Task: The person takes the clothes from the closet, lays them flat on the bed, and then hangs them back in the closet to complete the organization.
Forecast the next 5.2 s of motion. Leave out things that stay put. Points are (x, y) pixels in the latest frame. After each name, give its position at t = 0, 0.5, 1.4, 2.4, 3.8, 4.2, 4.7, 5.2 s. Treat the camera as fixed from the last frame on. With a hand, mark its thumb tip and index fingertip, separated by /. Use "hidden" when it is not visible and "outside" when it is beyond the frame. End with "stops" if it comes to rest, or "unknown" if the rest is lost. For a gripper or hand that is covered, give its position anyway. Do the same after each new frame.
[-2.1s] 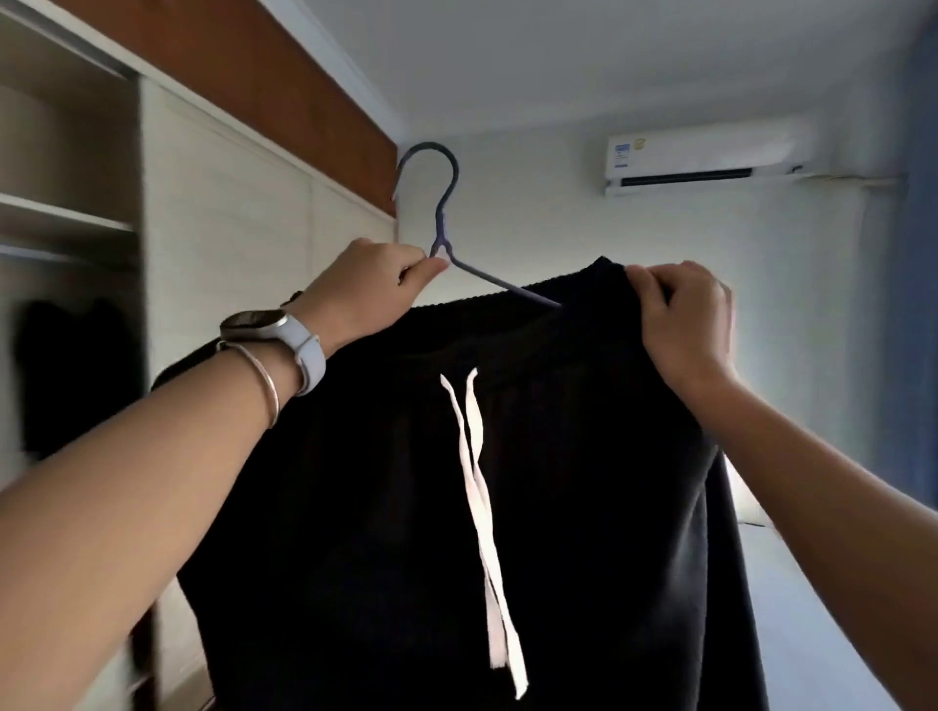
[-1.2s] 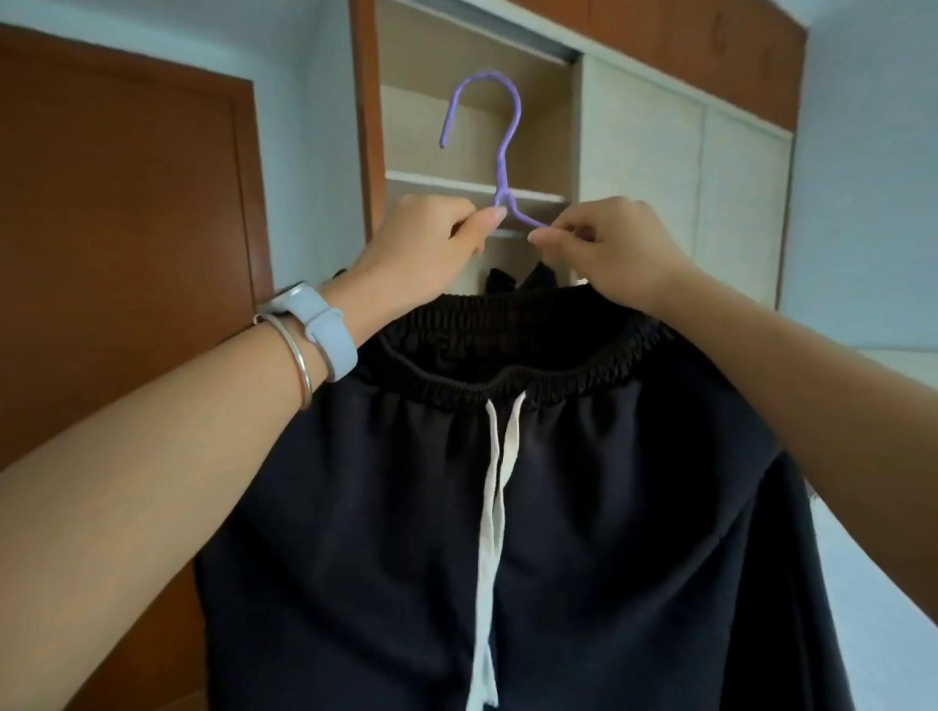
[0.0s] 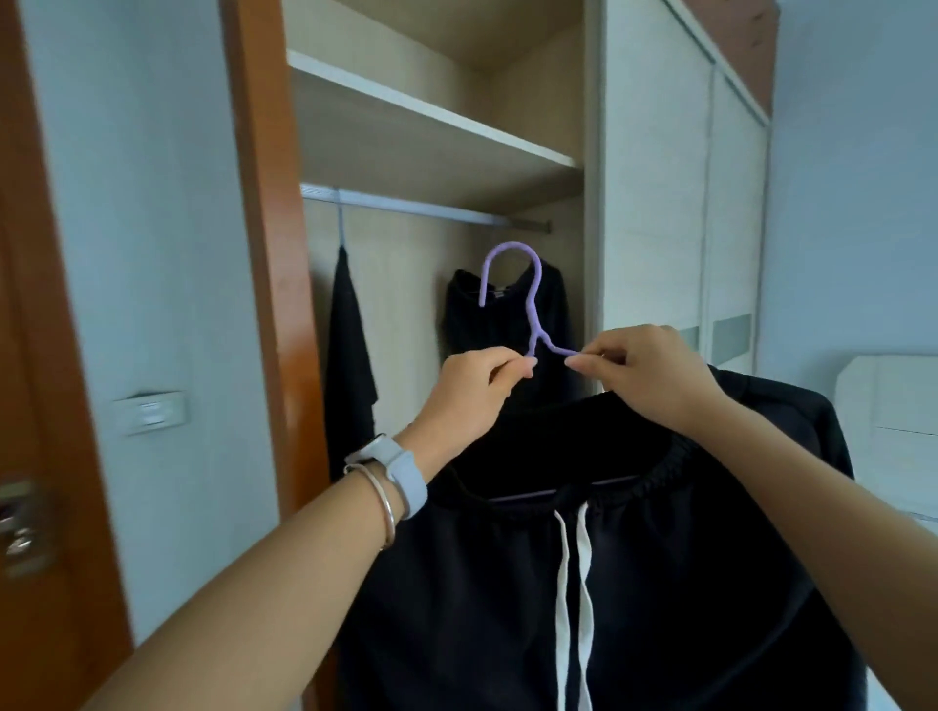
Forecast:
black drawstring pants on purple hanger: (586, 572) (556, 440) (522, 350) (490, 350) (481, 385) (462, 444) (462, 444) hidden
left hand: (530, 355)/(532, 376) (532, 298)/(540, 303) (520, 230)/(522, 248) (488, 257)/(491, 261) (452, 482)/(450, 479) outside/(501, 699) outside outside
right hand: (567, 350)/(576, 370) (649, 326)/(657, 347) (537, 248)/(537, 259) (504, 274)/(502, 274) (539, 501)/(542, 504) (527, 592)/(527, 599) outside outside

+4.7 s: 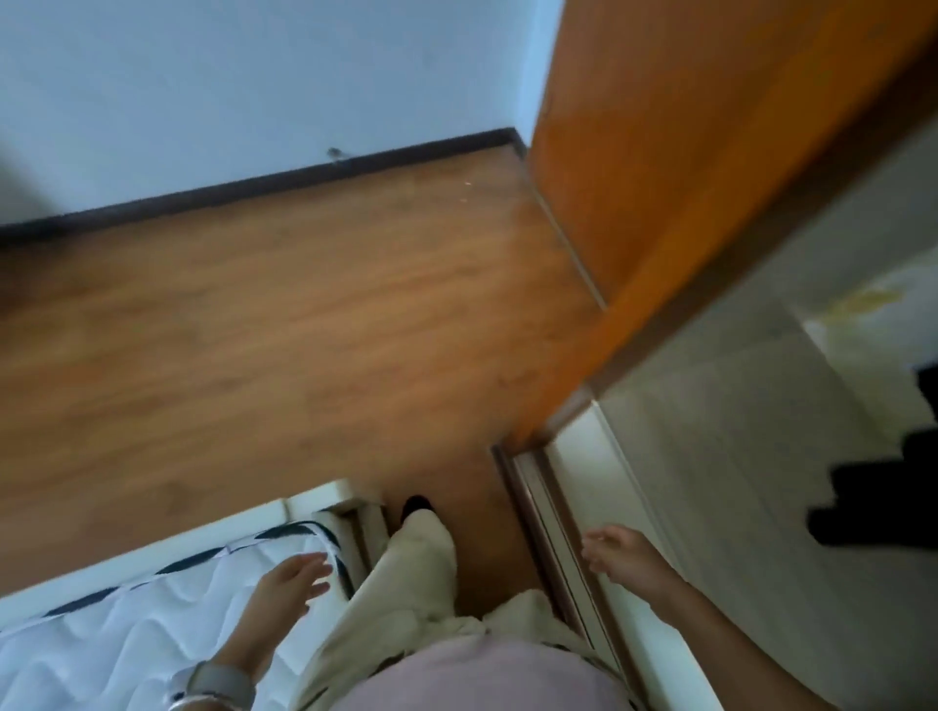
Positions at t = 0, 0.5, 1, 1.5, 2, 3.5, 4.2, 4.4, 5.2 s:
left hand: (320, 565)/(332, 564) (241, 532)/(256, 532) (205, 368)/(215, 372) (97, 500)/(113, 492) outside outside outside outside unknown
right hand: (588, 544)/(580, 544) (434, 363)/(431, 367) (360, 224)/(362, 233) (19, 274)/(31, 284) outside outside outside outside unknown

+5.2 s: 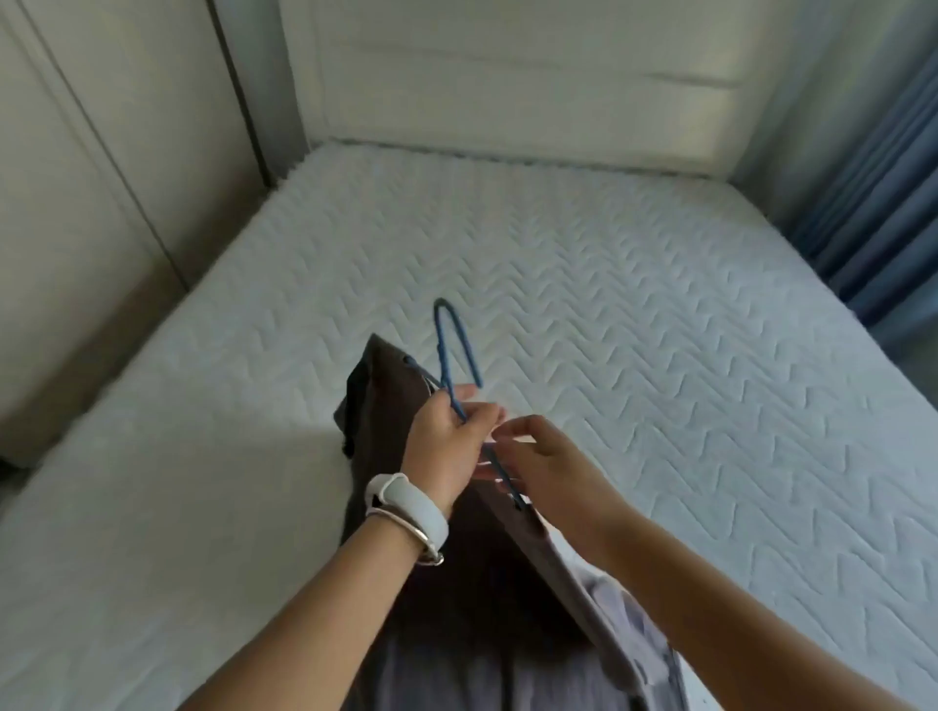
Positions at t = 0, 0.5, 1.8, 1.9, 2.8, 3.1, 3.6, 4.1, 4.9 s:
gray cat T-shirt on blue hanger: (491, 586) hidden hidden hidden hidden hidden hidden hidden outside

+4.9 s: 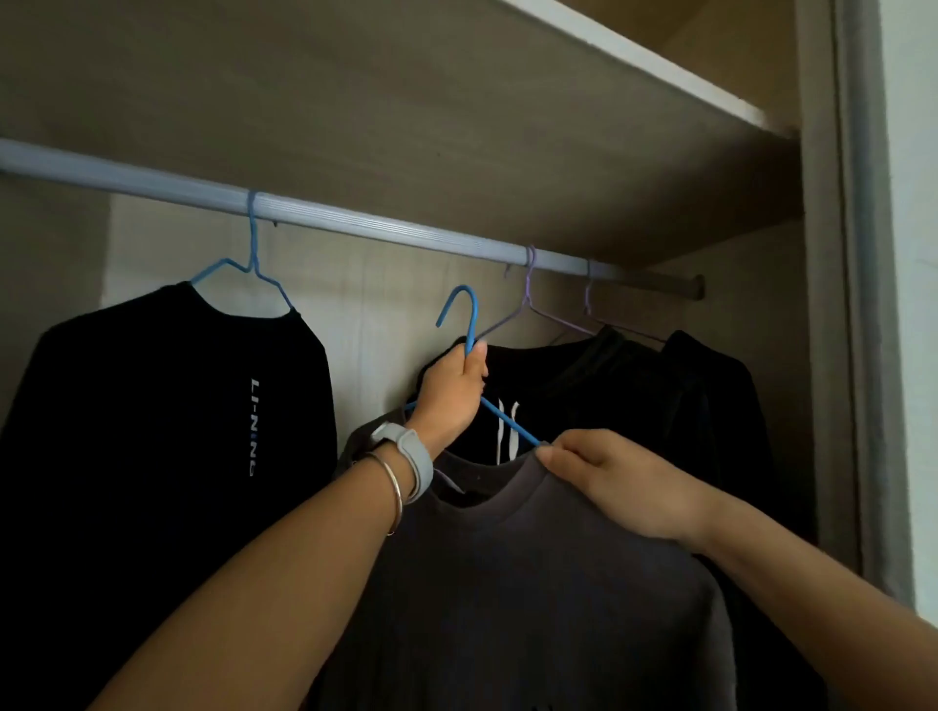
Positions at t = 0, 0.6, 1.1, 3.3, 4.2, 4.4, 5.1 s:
black drawstring pants on purple hanger: (564, 403) (564, 403) (564, 403) (564, 403) (564, 403) (564, 403) (596, 469)
gray cat T-shirt on blue hanger: (528, 616) (441, 480) (381, 476) outside (186, 471) stops
black Li-Ning T-shirt on blue hanger: (161, 484) (161, 484) (206, 525) outside outside stops
dark printed shorts on purple hanger: (718, 432) (718, 432) (718, 432) (718, 432) (718, 432) (714, 438) (703, 450)
left hand: (480, 335)/(492, 370) (436, 279)/(446, 291) (311, 267)/(308, 256) outside (408, 354)/(419, 363) (582, 364)/(591, 372) (591, 330)/(576, 337)
right hand: (532, 442)/(533, 474) (438, 278)/(431, 323) (378, 310)/(378, 316) outside (491, 354)/(489, 383) (646, 307)/(625, 318) (631, 346)/(636, 361)

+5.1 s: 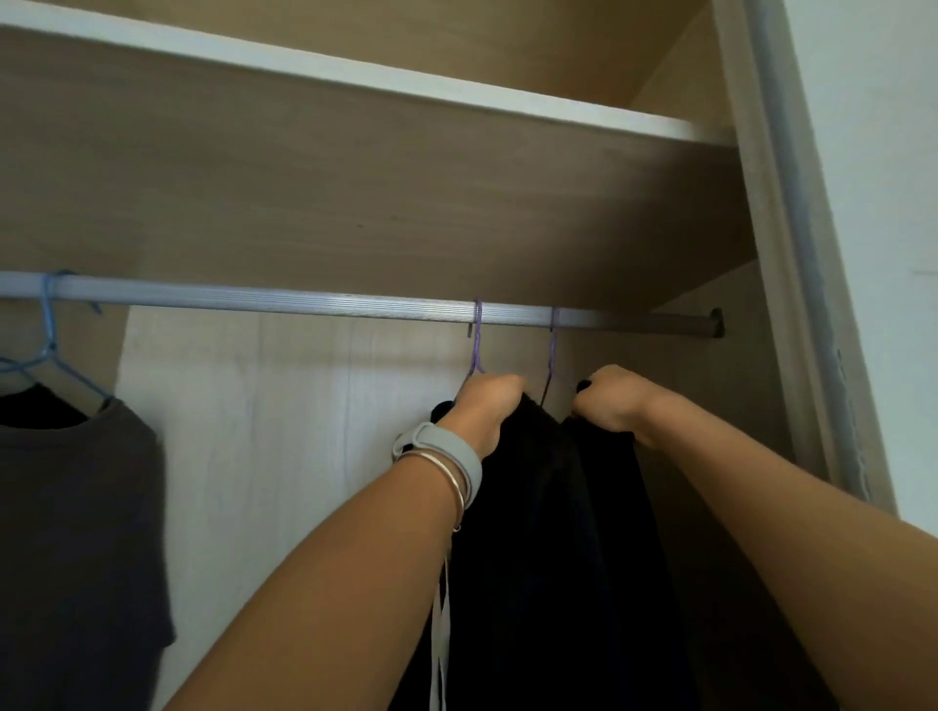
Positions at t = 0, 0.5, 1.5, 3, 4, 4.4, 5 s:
black drawstring pants on purple hanger: (513, 572) (297, 568) outside outside outside outside outside
dark printed shorts on purple hanger: (623, 557) (410, 557) (102, 586) outside outside outside outside
left hand: (528, 393)/(522, 400) (306, 383)/(309, 387) (70, 383)/(90, 394) outside outside outside unknown
right hand: (575, 409)/(580, 428) (401, 406)/(400, 410) (181, 400)/(178, 408) outside outside outside unknown

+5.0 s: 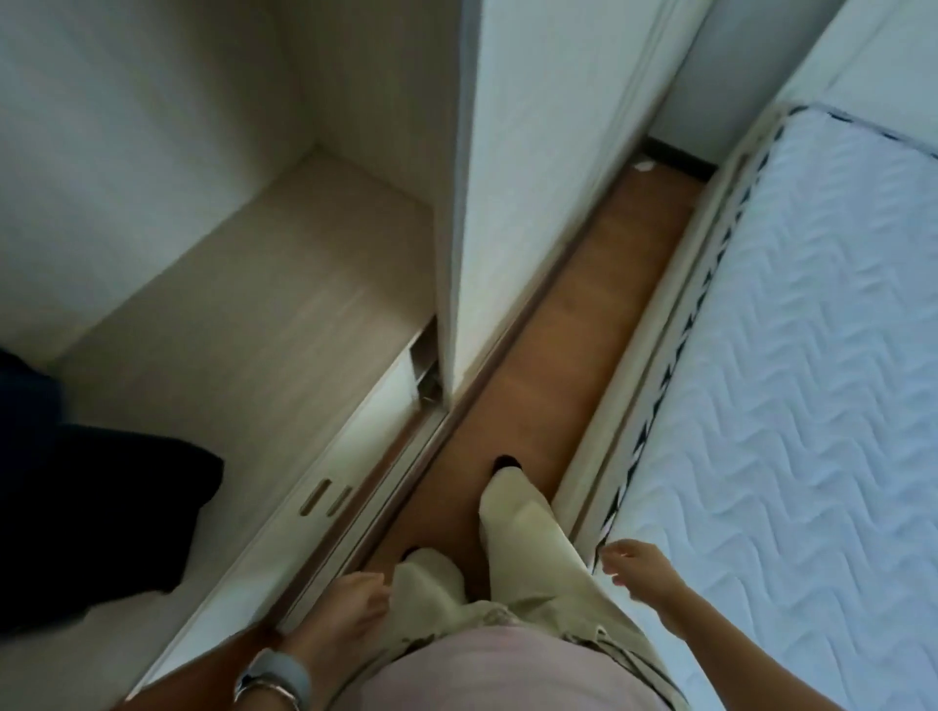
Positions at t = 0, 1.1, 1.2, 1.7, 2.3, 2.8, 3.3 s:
white sliding closet door with glass panel: (542, 147) (542, 147) (542, 147) outside outside outside hidden
left hand: (381, 578)/(387, 583) (457, 310)/(446, 296) (479, 227)/(441, 213) (474, 151)/(447, 129) (286, 205)/(100, 171) unknown
right hand: (610, 563)/(600, 575) (517, 203)/(505, 203) (502, 171)/(490, 170) (480, 147)/(472, 157) (318, 342)/(324, 328) outside unknown

